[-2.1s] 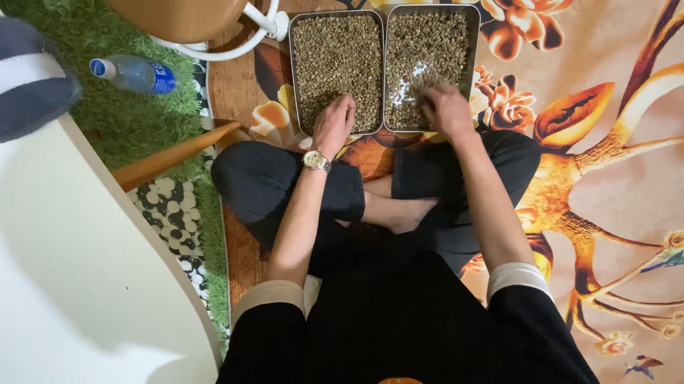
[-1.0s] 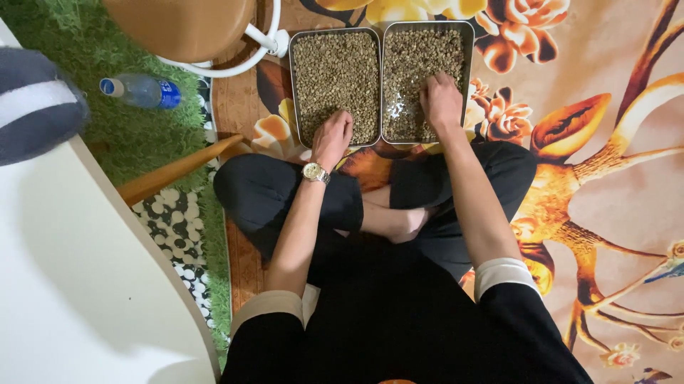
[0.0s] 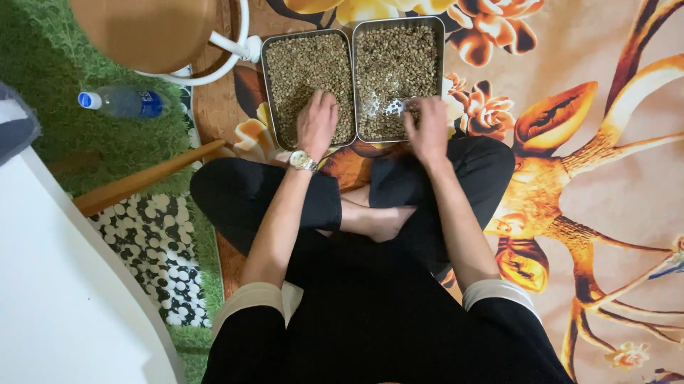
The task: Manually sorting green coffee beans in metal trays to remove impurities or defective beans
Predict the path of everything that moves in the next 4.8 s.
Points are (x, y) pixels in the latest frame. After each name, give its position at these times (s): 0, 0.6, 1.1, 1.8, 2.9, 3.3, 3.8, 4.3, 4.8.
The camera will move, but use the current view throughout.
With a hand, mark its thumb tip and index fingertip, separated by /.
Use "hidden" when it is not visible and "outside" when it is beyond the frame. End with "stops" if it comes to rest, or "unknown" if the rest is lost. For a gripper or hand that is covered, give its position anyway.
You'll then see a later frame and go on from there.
metal tray full of green coffee beans: (309, 89) (307, 88) (296, 104) stops
metal tray with thinner layer of darker coffee beans: (399, 79) (395, 80) (381, 94) stops
left hand: (337, 105)/(332, 105) (355, 109)/(351, 95) (344, 124)/(340, 115) (349, 107)/(353, 98) (356, 111)/(359, 101) (351, 110)/(359, 102) (306, 118)/(305, 110) (320, 117)/(319, 116) (330, 122)/(330, 110)
right hand: (404, 115)/(408, 103) (413, 107)/(442, 82) (412, 111)/(426, 96) (419, 110)/(427, 99) (421, 110)/(431, 99) (421, 110)/(430, 97) (375, 126)/(379, 116) (356, 119)/(360, 113) (334, 117)/(335, 115)

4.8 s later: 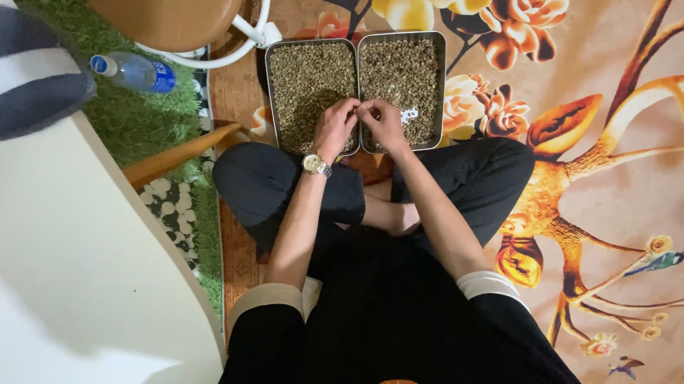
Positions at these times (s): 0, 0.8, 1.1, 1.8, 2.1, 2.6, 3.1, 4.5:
left hand: (358, 116)/(360, 104) (346, 101)/(346, 97) (346, 101)/(347, 97) (349, 102)/(349, 98) (349, 103)/(349, 97) (349, 101)/(350, 97) (351, 102)/(351, 97) (354, 102)/(355, 99)
right hand: (360, 111)/(361, 109) (379, 115)/(383, 107) (378, 114)/(384, 107) (380, 113)/(385, 107) (380, 112)/(384, 110) (376, 120)/(382, 112) (379, 124)/(385, 113) (390, 104)/(396, 101)

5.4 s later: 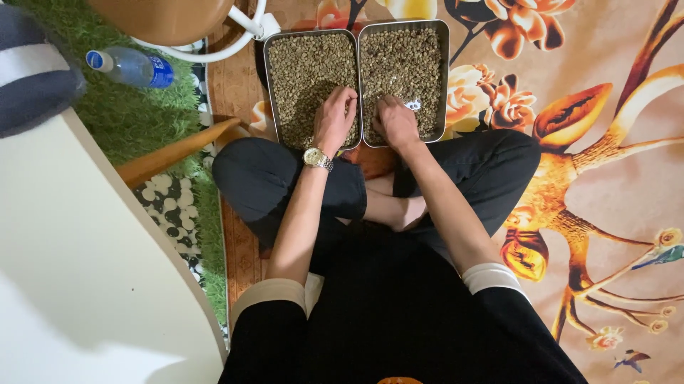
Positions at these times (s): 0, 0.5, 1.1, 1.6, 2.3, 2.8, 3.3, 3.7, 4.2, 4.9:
left hand: (353, 99)/(354, 97) (358, 105)/(357, 101) (346, 97)/(344, 96) (346, 97)/(345, 97) (347, 98)/(347, 97) (339, 89)/(342, 83) (341, 92)/(344, 86) (343, 92)/(345, 86) (340, 86)/(345, 87) (350, 94)/(350, 95)
right hand: (376, 121)/(381, 110) (359, 103)/(361, 104) (369, 125)/(376, 116) (368, 123)/(373, 117) (369, 120)/(373, 116) (375, 123)/(376, 115) (369, 135)/(372, 122) (368, 134)/(373, 126) (357, 118)/(357, 117) (379, 97)/(384, 76)

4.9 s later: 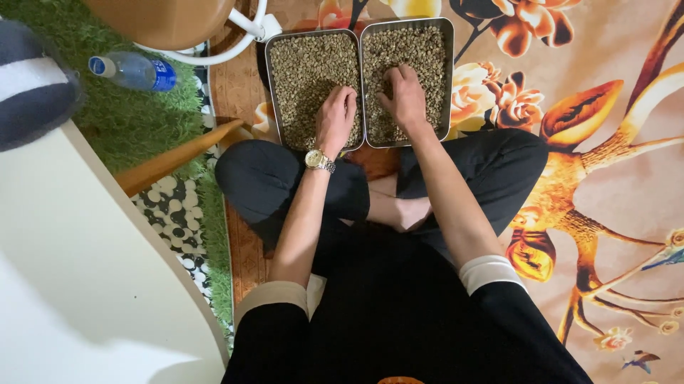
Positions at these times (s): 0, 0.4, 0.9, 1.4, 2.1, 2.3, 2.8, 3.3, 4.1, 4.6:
right hand: (383, 97)/(388, 76) (386, 93)/(383, 79) (385, 89)/(386, 86) (370, 127)/(371, 118) (372, 104)/(375, 94) (372, 104)/(375, 96) (377, 122)/(377, 115) (408, 87)/(419, 53) (407, 61)/(419, 30) (385, 129)/(380, 110)

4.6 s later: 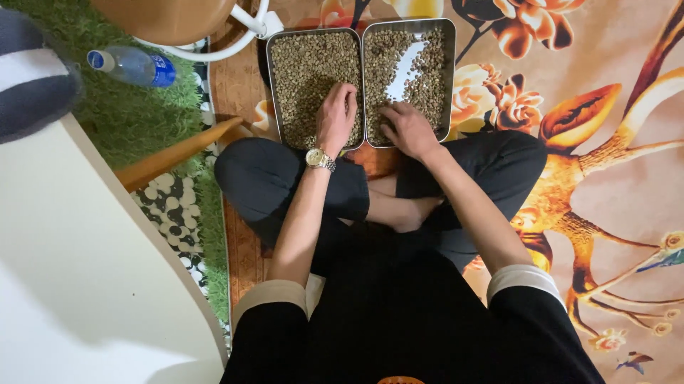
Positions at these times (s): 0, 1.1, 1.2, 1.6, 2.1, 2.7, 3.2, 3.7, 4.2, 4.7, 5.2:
right hand: (384, 127)/(379, 109) (395, 129)/(395, 117) (394, 128)/(394, 118) (389, 126)/(391, 118) (383, 120)/(382, 111) (390, 125)/(390, 117) (390, 124)/(391, 118) (379, 127)/(380, 112) (374, 126)/(376, 113) (376, 121)/(377, 113) (384, 112)/(384, 107)

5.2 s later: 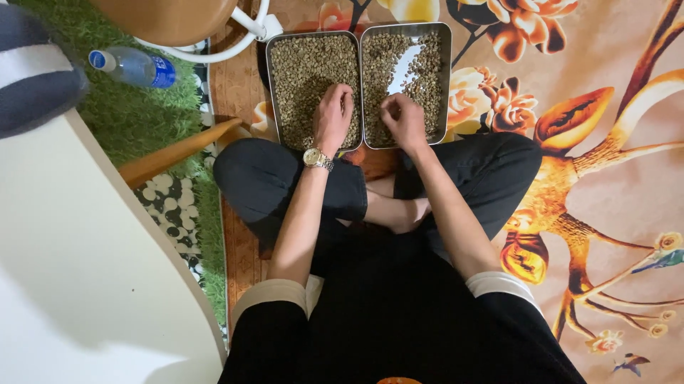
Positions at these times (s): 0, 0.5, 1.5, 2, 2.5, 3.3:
right hand: (382, 112)/(382, 108) (381, 111)/(381, 102) (377, 119)/(379, 112) (350, 130)/(350, 121) (383, 122)/(388, 103) (400, 94)/(389, 96)

